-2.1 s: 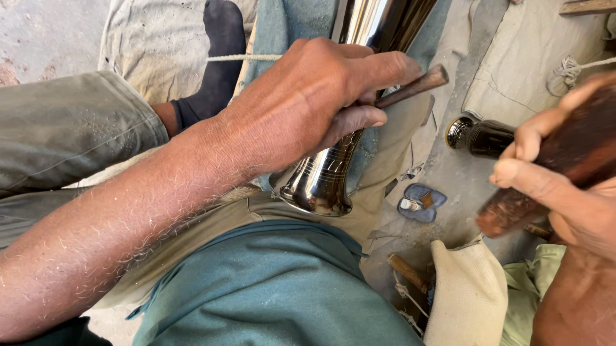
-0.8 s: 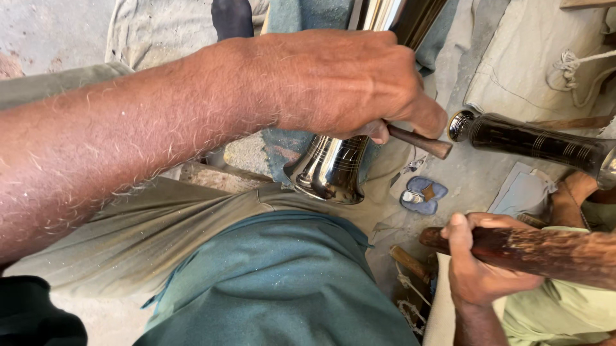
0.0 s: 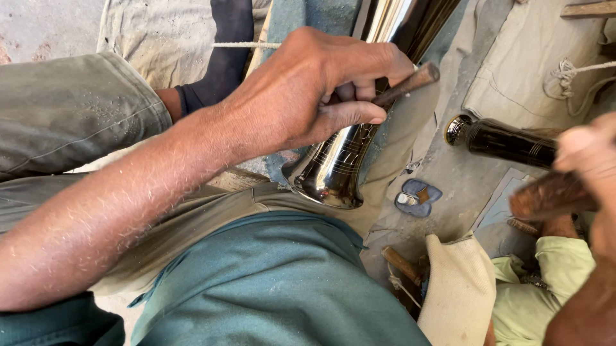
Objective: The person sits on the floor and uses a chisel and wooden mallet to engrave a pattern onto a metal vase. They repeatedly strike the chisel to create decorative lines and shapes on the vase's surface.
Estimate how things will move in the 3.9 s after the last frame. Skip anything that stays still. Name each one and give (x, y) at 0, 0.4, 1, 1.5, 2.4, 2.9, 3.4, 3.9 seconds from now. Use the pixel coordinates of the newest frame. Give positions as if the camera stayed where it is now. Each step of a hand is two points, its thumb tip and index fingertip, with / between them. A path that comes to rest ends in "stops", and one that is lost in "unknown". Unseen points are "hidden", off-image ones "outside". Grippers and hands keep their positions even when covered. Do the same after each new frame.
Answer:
metal chisel: (401, 88) (364, 69) (332, 70) (422, 84) (426, 144) (412, 156) (401, 135) (355, 84)
wooden mallet stick: (563, 192) (486, 48) (533, 91) (580, 135) (527, 179) (490, 198) (488, 159) (528, 56)
left hand: (385, 120)/(404, 72) (370, 103)/(365, 62) (362, 101)/(341, 71) (405, 115)/(431, 67) (399, 160)/(469, 127) (380, 165)/(431, 144) (382, 151)/(421, 120) (361, 118)/(359, 70)
right hand: (539, 152)/(551, 156) (537, 82)/(545, 53) (540, 75)/(549, 43) (538, 117)/(570, 84) (472, 201)/(489, 197) (471, 205)/(499, 210) (506, 190)/(525, 185) (512, 102)/(524, 88)

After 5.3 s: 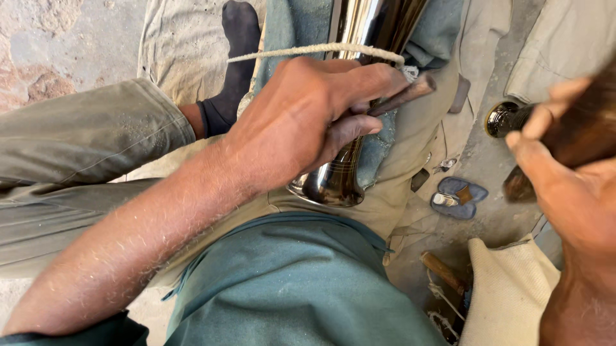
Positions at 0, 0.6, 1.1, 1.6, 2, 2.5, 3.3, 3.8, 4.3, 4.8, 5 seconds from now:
metal chisel: (399, 98) (395, 154) (365, 83) (375, 93) (360, 86) (397, 99) (355, 96) (290, 72) (419, 57) (447, 80) (451, 80)
wooden mallet stick: (573, 135) (478, 184) (526, 214) (512, 74) hidden hidden hidden (536, 89) (582, 169) (550, 100) (548, 141)
left hand: (378, 125)/(402, 80) (368, 165)/(423, 137) (359, 123)/(351, 84) (360, 124)/(361, 89) (360, 117)/(347, 86) (375, 127)/(382, 94) (356, 127)/(342, 101) (326, 88)/(302, 65) (394, 91)/(427, 37) (406, 77)/(470, 46) (415, 62)/(477, 51)
right hand: (521, 141)/(533, 118) (464, 198)/(504, 205) (548, 186)/(572, 169) (573, 111)/(579, 126) (567, 92)/(574, 110) (572, 137)/(577, 154) (564, 122)/(577, 120) (429, 167)/(449, 156) (525, 166)/(586, 148) (465, 167)/(497, 144) (457, 177)/(485, 163)

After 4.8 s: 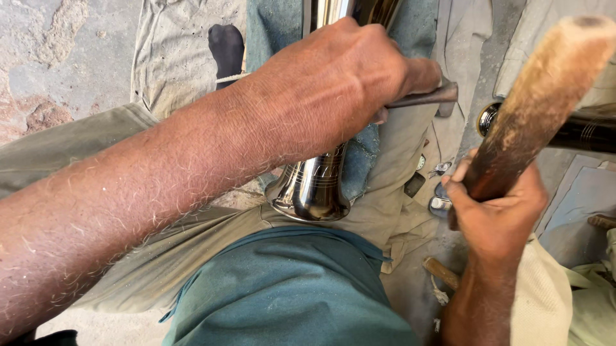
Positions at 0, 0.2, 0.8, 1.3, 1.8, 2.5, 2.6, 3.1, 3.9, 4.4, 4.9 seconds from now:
metal chisel: (421, 98) (425, 97) (420, 112) (403, 93) (391, 81) (362, 82) (358, 78) (346, 83) (328, 91) (314, 105) (306, 110)
wooden mallet stick: (529, 111) (531, 151) (480, 150) (559, 133) (580, 101) (490, 60) (582, 98) (503, 58) (596, 40) (446, 64) (479, 58)
left hand: (381, 96)/(439, 65) (389, 81)/(448, 69) (387, 76)/(436, 80) (374, 111)/(418, 60) (369, 113)/(395, 53) (353, 109)/(361, 69) (352, 108)/(358, 62) (343, 118)/(338, 72) (332, 124)/(323, 81) (327, 128)/(310, 95) (325, 133)/(306, 104)
right hand: (452, 179)/(481, 155) (445, 189)/(471, 174) (447, 187)/(458, 174) (488, 173)/(510, 147) (510, 152)/(529, 116) (516, 110)/(546, 70) (523, 105)/(552, 69) (534, 102)/(545, 81) (539, 98)/(547, 82) (508, 118)/(516, 100) (492, 129)/(500, 110)

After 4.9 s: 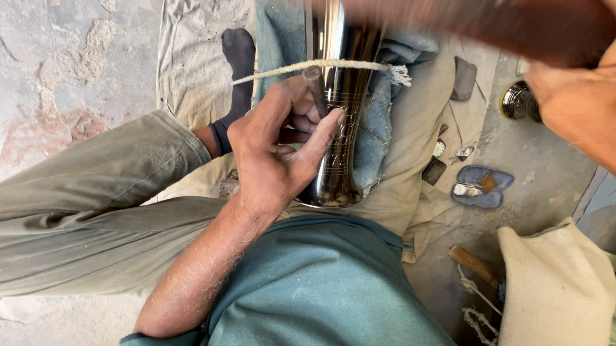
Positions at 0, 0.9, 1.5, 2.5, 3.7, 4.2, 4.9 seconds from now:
metal chisel: (318, 94) (316, 112) (267, 98) (275, 96) (400, 167) (394, 132) (336, 71)
wooden mallet stick: (501, 24) (409, 128) (315, 248) (331, 235) (476, 233) (508, 217) (543, 210)
large shiny engraved metal vase: (342, 79) (346, 53) (361, 69) (337, 73) stops
left hand: (338, 115)/(317, 88) (338, 127)/(319, 122) (285, 102)/(270, 95) (303, 103)/(295, 90) (391, 133)/(382, 139) (366, 129)/(405, 119) (344, 108)/(325, 81)
right hand: (520, 99)/(529, 78) (377, 184)/(382, 162) (345, 213)/(343, 206) (359, 209)/(364, 194) (413, 216)/(433, 213) (434, 206)/(447, 212) (532, 182)/(561, 170)

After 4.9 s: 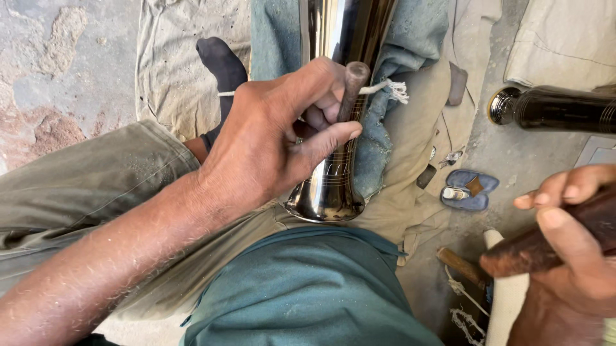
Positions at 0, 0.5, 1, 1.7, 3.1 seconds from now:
metal chisel: (349, 96) (353, 100) (404, 115) (402, 189) (423, 166)
wooden mallet stick: (553, 240) (604, 113) (560, 161) (510, 228) (482, 208)
left hand: (356, 136)/(338, 108) (358, 141)/(342, 109) (383, 141)/(419, 93) (375, 173)/(388, 172) (388, 153)/(389, 152)
right hand: (542, 211)/(572, 200) (568, 135)/(579, 112) (508, 182)/(528, 173) (416, 223)/(434, 216) (417, 204)/(434, 203)

